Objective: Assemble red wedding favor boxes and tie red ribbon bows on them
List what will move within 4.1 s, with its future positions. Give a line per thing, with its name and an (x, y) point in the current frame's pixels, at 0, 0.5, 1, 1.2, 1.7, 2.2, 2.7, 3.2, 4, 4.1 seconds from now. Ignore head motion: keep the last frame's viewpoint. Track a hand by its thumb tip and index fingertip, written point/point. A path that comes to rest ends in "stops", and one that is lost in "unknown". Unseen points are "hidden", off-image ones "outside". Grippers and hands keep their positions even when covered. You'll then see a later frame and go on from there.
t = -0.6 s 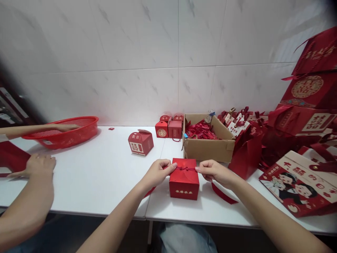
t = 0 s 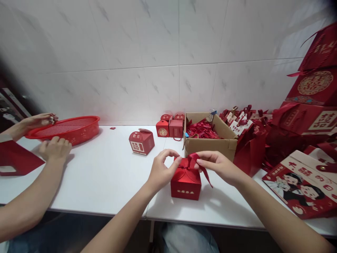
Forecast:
red square favor box with gold print: (186, 181) (186, 181) (187, 182) (189, 185) (187, 186) (187, 189) (185, 195) stops
red satin ribbon: (189, 163) (188, 165) (187, 165) (187, 166) (190, 164) (188, 170) (182, 176) (183, 178) (186, 174) (189, 175)
left hand: (181, 158)/(179, 158) (191, 155)/(191, 158) (182, 165)/(173, 174) (189, 168)/(174, 177) (197, 147)/(192, 151) (188, 175)/(183, 172) (184, 178)/(180, 164) (183, 173)/(176, 155) (180, 173)/(184, 156) (183, 174)/(191, 161)
right hand: (198, 161)/(191, 160) (190, 162)/(187, 162) (186, 164)/(186, 167) (189, 165)/(187, 166) (185, 170)/(190, 180) (186, 171)/(190, 168) (184, 173)/(187, 171) (184, 174)/(182, 174) (186, 173)/(185, 176) (186, 174)/(191, 178)

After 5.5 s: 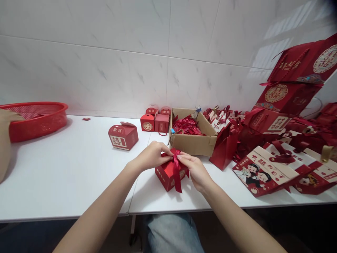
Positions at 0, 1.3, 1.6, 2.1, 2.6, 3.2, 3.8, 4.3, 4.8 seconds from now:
red satin ribbon: (176, 160) (171, 156) (170, 155) (168, 159) (171, 158) (171, 156) (168, 157) (168, 157) (165, 157)
left hand: (170, 158)/(175, 161) (167, 154)/(169, 151) (167, 154)/(170, 147) (162, 154)/(168, 147) (167, 156)/(166, 157) (166, 153)/(169, 158) (165, 154)/(165, 159) (168, 156)/(162, 160) (169, 162)/(164, 159)
right hand: (178, 156)/(175, 158) (176, 152)/(175, 155) (178, 152)/(171, 158) (184, 159)/(173, 165) (179, 156)/(185, 159) (176, 151)/(170, 152) (174, 156)/(168, 153) (171, 153)/(172, 155) (171, 153)/(172, 152)

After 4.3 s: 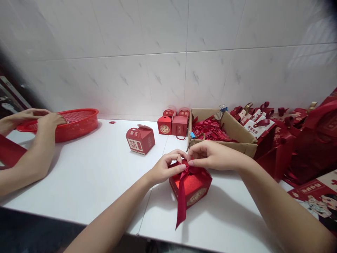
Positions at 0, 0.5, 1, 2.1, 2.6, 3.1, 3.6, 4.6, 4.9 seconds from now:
red square favor box with gold print: (190, 185) (189, 184) (187, 182) (186, 186) (186, 187) (186, 187) (188, 195) (185, 185) (185, 186)
red satin ribbon: (187, 169) (183, 168) (184, 167) (186, 169) (187, 169) (188, 170) (191, 179) (187, 169) (187, 168)
left hand: (186, 167)/(179, 171) (188, 175)/(182, 170) (189, 177)/(182, 164) (187, 169)/(168, 168) (187, 166)/(166, 169) (189, 169)/(165, 168) (193, 179)/(169, 174) (188, 167)/(184, 169) (189, 169)/(183, 170)
right hand: (191, 164)/(192, 167) (191, 164)/(192, 163) (192, 163)/(189, 163) (191, 162)/(192, 163) (192, 165)/(198, 162) (183, 149)/(192, 156) (192, 153)/(203, 161) (198, 161)/(198, 155) (194, 161)/(191, 156)

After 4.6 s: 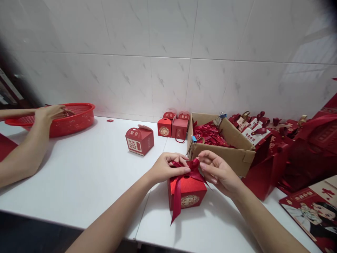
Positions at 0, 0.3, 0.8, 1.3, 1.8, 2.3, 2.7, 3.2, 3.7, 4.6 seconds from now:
red square favor box with gold print: (187, 188) (187, 189) (190, 192) (192, 196) (192, 196) (193, 194) (192, 197) (193, 196) (193, 197) (190, 195)
red satin ribbon: (190, 171) (189, 171) (193, 178) (195, 183) (196, 181) (196, 180) (195, 181) (191, 179) (190, 180) (192, 176)
left hand: (190, 170)/(186, 171) (191, 172)/(185, 172) (194, 179)/(189, 178) (197, 183)/(180, 180) (196, 181)/(178, 179) (196, 180)/(178, 176) (196, 183)/(184, 181) (181, 171)/(181, 177) (177, 175)/(182, 178) (190, 172)/(179, 173)
right hand: (201, 164)/(200, 159) (197, 164)/(194, 159) (199, 168)/(199, 167) (196, 174)/(196, 165) (198, 173)/(200, 166) (200, 172)/(204, 166) (198, 170)/(200, 167) (198, 166)/(199, 168) stops

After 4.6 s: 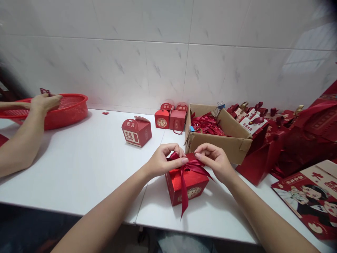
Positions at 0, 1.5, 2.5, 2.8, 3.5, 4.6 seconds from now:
red square favor box with gold print: (187, 182) (190, 195) (188, 195) (190, 196) (188, 191) (197, 184)
red satin ribbon: (189, 164) (186, 175) (186, 175) (190, 173) (186, 168) (196, 164)
left hand: (187, 161)/(176, 162) (190, 162)/(180, 171) (189, 167)/(176, 166) (190, 168)/(177, 168) (157, 187)/(156, 176) (160, 188)/(154, 176)
right hand: (196, 155)/(197, 155) (188, 174)/(194, 179) (188, 172)/(195, 177) (202, 159)/(201, 161) (200, 224)/(203, 165) (203, 213)/(212, 179)

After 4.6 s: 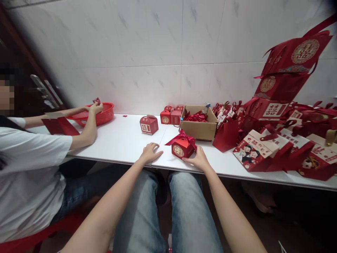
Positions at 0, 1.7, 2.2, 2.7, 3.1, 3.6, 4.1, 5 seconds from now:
red square favor box with gold print: (183, 147) outside hidden hidden hidden hidden hidden hidden
red satin ribbon: (182, 136) outside hidden hidden hidden hidden hidden hidden
right hand: (184, 158)/(192, 146) outside unknown

